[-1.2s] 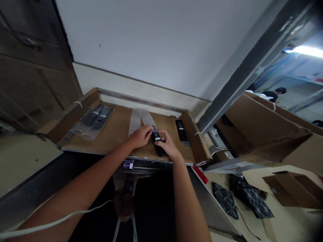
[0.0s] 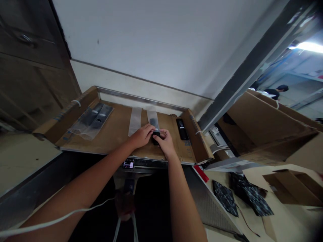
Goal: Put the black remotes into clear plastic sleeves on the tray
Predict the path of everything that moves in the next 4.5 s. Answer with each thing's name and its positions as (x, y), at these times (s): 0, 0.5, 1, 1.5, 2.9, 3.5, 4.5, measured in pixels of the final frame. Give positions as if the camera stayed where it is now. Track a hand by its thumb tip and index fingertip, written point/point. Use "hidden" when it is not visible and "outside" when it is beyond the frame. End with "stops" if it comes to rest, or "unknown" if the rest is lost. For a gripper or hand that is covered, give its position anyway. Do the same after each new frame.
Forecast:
black remote: (155, 132) (155, 129) (155, 123) (154, 121) (153, 123) (156, 123) (141, 112)
clear plastic sleeve: (153, 120) (154, 120) (154, 120) (154, 121) (154, 125) (156, 125) (145, 118)
left hand: (152, 132)/(156, 132) (150, 130)/(153, 130) (150, 130)/(152, 131) (151, 131)/(152, 133) (149, 130)/(151, 131) (155, 128)/(157, 131) (149, 113)/(147, 111)
right hand: (154, 136)/(159, 131) (152, 139)/(159, 132) (154, 133)/(160, 132) (156, 131)/(158, 131) (159, 136)/(158, 133) (163, 134)/(162, 132) (151, 136)/(151, 137)

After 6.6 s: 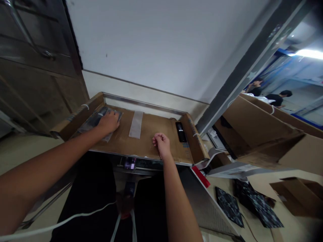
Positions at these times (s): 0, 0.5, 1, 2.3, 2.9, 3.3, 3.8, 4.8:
black remote: (181, 132) (180, 130) (174, 131) (168, 126) (155, 135) (154, 136) stops
clear plastic sleeve: (136, 124) (136, 124) (136, 124) (137, 122) (135, 118) (133, 117) (133, 117) (134, 120)
left hand: (120, 121)/(118, 117) (137, 137)/(137, 133) (137, 136)/(138, 136) (142, 131)/(143, 133) (144, 126)/(146, 125) (143, 125)/(145, 124) (144, 125)/(146, 126) (147, 125)/(147, 126)
right hand: (156, 135)/(155, 136) (173, 135)/(179, 130) (170, 133)/(177, 133) (164, 131)/(166, 131) (157, 136)/(156, 140) (156, 136)/(156, 139) (154, 135)/(155, 139) (150, 141)/(154, 141)

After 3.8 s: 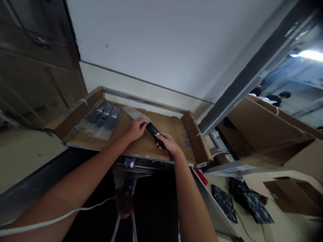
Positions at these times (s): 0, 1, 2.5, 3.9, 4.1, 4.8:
black remote: (156, 135) (156, 138) (155, 135) (152, 128) (152, 129) (151, 126)
clear plastic sleeve: (136, 115) (135, 117) (147, 119) (149, 116) stops
left hand: (146, 124)/(148, 124) (148, 124)/(149, 125) (151, 131)/(153, 132) (147, 127)/(147, 126) stops
right hand: (156, 134)/(157, 138) (152, 140)/(155, 141) (155, 132)/(159, 134) (153, 137)/(156, 130) (154, 136)/(156, 128) (152, 131)/(156, 129)

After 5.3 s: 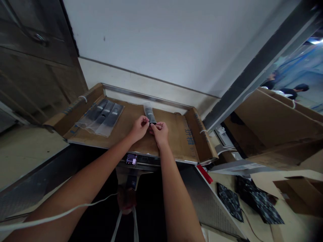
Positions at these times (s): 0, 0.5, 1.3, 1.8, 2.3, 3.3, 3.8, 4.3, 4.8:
black remote: (150, 118) (149, 116) (147, 115) (147, 115) (147, 115) (145, 117) (146, 121) (146, 120) (146, 124)
clear plastic sleeve: (149, 113) (149, 115) (147, 115) (147, 115) (147, 116) (145, 118) (146, 122) (146, 121) (146, 125)
left hand: (148, 124)/(148, 122) (148, 124)/(148, 123) (147, 127)/(148, 124) (144, 127)/(147, 125) (143, 127)/(146, 125) (141, 125)/(141, 126) unknown
right hand: (152, 124)/(157, 124) (151, 124)/(156, 123) (150, 124)/(151, 125) (151, 126)/(150, 126) (150, 126)/(150, 127) (150, 128)/(149, 127) (152, 141)/(152, 137) (143, 129)/(153, 128) (144, 135)/(151, 135)

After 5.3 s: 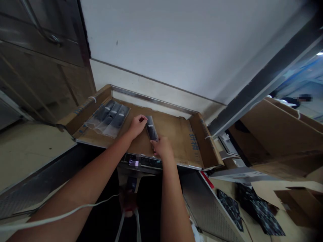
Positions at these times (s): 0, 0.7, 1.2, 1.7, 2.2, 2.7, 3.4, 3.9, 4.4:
black remote: (120, 117) (120, 117) (120, 117) (120, 117) (120, 117) (120, 117) (150, 129) (149, 126) (148, 123)
clear plastic sleeve: (117, 122) (117, 122) (117, 122) (117, 122) (117, 122) (117, 122) (147, 134) (147, 133) (148, 130)
black remote: (152, 128) (178, 134) (185, 136) (184, 134) (188, 131) stops
clear plastic sleeve: (153, 130) (179, 137) (186, 140) (186, 138) (190, 135) (192, 138) stops
left hand: (146, 120)/(147, 120) (146, 121)/(147, 121) (147, 121)/(147, 121) (147, 121)/(148, 121) (147, 121)/(148, 121) (149, 126)/(151, 125) (147, 126)/(146, 125) (143, 126)/(146, 126) (142, 123)/(143, 122)
right hand: (151, 141)/(152, 143) (180, 146)/(180, 149) (188, 136)/(196, 134) (182, 137)/(183, 130) (187, 133)/(188, 129) (183, 134)/(180, 130) (179, 133)/(177, 133) (147, 125)/(152, 125) (145, 125)/(150, 123)

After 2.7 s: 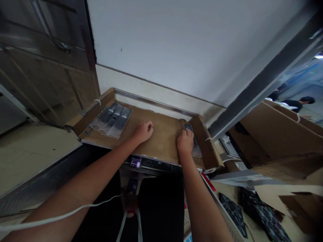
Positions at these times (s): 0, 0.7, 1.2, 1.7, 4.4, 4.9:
black remote: (123, 119) (152, 132) (151, 128) (150, 125) (162, 132) (162, 133)
clear plastic sleeve: (120, 124) (149, 136) (149, 135) (150, 132) (160, 137) (160, 138)
left hand: (150, 128)/(152, 127) (148, 128)/(148, 127) (145, 128)/(148, 128) (144, 125)/(145, 124) unknown
right hand: (183, 136)/(181, 132) (179, 135)/(178, 135) (149, 127)/(153, 128) (146, 127)/(152, 126) (159, 126)/(160, 127) (159, 128)/(160, 128)

